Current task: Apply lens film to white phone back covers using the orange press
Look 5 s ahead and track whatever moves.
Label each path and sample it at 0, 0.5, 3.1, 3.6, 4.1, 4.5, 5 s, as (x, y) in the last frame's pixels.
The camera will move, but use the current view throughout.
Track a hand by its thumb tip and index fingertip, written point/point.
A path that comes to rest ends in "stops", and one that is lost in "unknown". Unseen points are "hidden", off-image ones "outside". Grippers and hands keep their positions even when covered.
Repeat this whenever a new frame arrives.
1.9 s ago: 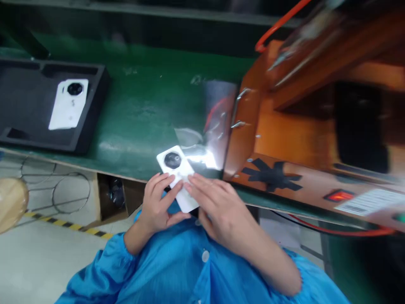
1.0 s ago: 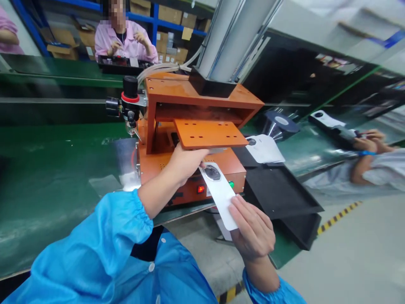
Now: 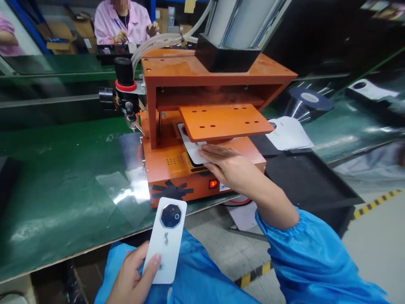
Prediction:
white phone back cover: (165, 240) (186, 251) (281, 128) hidden hidden hidden hidden
left hand: (161, 252)/(167, 248) (168, 261)/(178, 255) unknown
right hand: (207, 162)/(197, 152) (202, 163)/(198, 148) (282, 125)/(290, 125) unknown

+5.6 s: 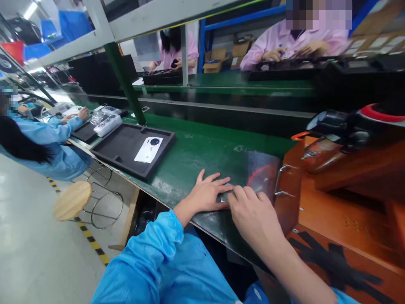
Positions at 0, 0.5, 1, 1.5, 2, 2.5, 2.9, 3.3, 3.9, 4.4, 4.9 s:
white phone back cover: (149, 149) (149, 149) (148, 145) (205, 215) (214, 221) (215, 221) (214, 221) (214, 221) (213, 220) (243, 245) outside
clear lens film: (225, 199) (231, 208) (241, 221) (224, 206) (212, 203) (209, 203) (209, 203) (208, 203) (208, 203) hidden hidden
left hand: (227, 204)/(234, 189) (192, 156)/(191, 153) (148, 136)/(140, 140) (200, 225)/(200, 211) (217, 262)/(211, 226) (218, 260)/(211, 226) (219, 260)/(212, 226) (219, 260)/(212, 227) (218, 261)/(210, 227) (192, 214)/(196, 204) outside/(402, 254)
right hand: (237, 198)/(233, 202) (265, 248)/(264, 251) (245, 224)/(244, 237) (227, 203)/(226, 210) (218, 198)/(220, 207) (214, 199)/(214, 205) (214, 200)/(214, 205) (213, 200)/(213, 202) (229, 255)/(216, 243) (285, 301)/(261, 277) unknown

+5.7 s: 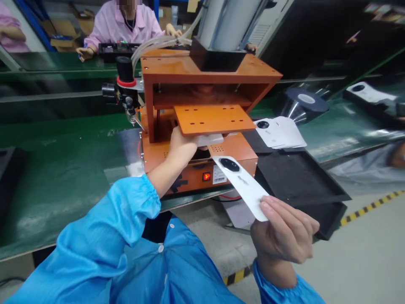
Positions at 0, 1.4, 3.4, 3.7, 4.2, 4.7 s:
white phone back cover: (209, 139) (176, 227) (330, 142) (275, 121) (267, 128) (251, 139)
white phone back cover: (244, 186) (189, 141) hidden hidden hidden hidden
left hand: (201, 129)/(203, 127) (164, 226)/(163, 234) unknown
right hand: (263, 207)/(256, 206) (183, 149)/(186, 142) (287, 161)/(279, 163) (275, 126)/(281, 127) (274, 126)/(280, 128) unknown

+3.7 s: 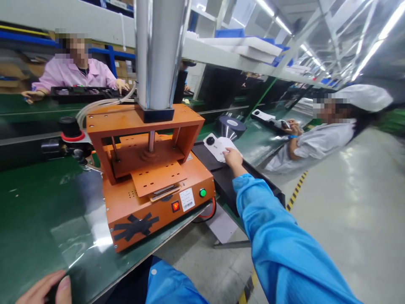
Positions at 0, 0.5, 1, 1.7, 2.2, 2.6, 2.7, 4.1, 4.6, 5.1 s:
white phone back cover: (218, 148) (216, 154) (215, 159) stops
clear lens film: hidden hidden hidden hidden (69, 260) (66, 265) (66, 265) hidden hidden (39, 303)

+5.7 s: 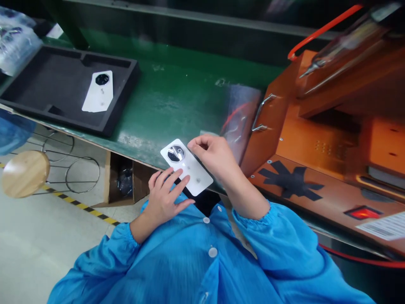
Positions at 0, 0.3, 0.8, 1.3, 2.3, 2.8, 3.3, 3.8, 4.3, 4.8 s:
white phone back cover: hidden hidden hidden hidden hidden hidden hidden hidden (369, 228) (225, 208)
white phone back cover: (187, 167) (185, 167) (185, 167) (185, 166) (185, 166) (182, 165) (331, 223) outside outside outside
left hand: (193, 198)/(189, 179) (191, 195)/(188, 179) (192, 196)/(188, 179) (193, 195)/(187, 179) (193, 195)/(188, 178) (192, 194)/(186, 178) (202, 149)/(205, 126) outside (404, 246)/(356, 238) (230, 218)/(231, 209)
right hand: (190, 146)/(188, 150) (183, 146)/(181, 152) (182, 149)/(181, 154) (182, 149)/(182, 153) (182, 149)/(181, 148) (200, 188)/(185, 175) (315, 255)/(288, 234) outside outside (388, 169)/(403, 144)

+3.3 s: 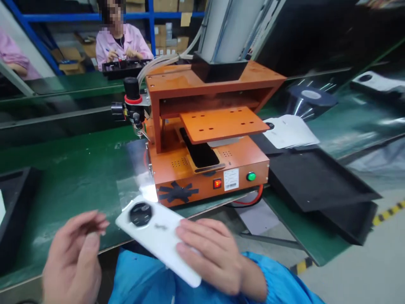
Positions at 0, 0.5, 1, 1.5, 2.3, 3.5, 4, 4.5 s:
white phone back cover: hidden (226, 143) (200, 213) (172, 247) hidden (370, 131) (277, 125) (257, 139)
white phone back cover: (163, 237) (249, 188) (216, 152) (199, 150) (200, 152) hidden hidden hidden
left hand: (90, 236)/(90, 214) (222, 135)/(216, 129) (204, 217)/(203, 221) (166, 259)/(170, 246) (181, 225)/(183, 230) unknown
right hand: (186, 256)/(175, 251) (271, 213)/(261, 201) (228, 160)/(213, 154) (205, 166)/(200, 153) (235, 190)/(236, 182) (309, 161)/(299, 166) (272, 115)/(273, 118) unknown

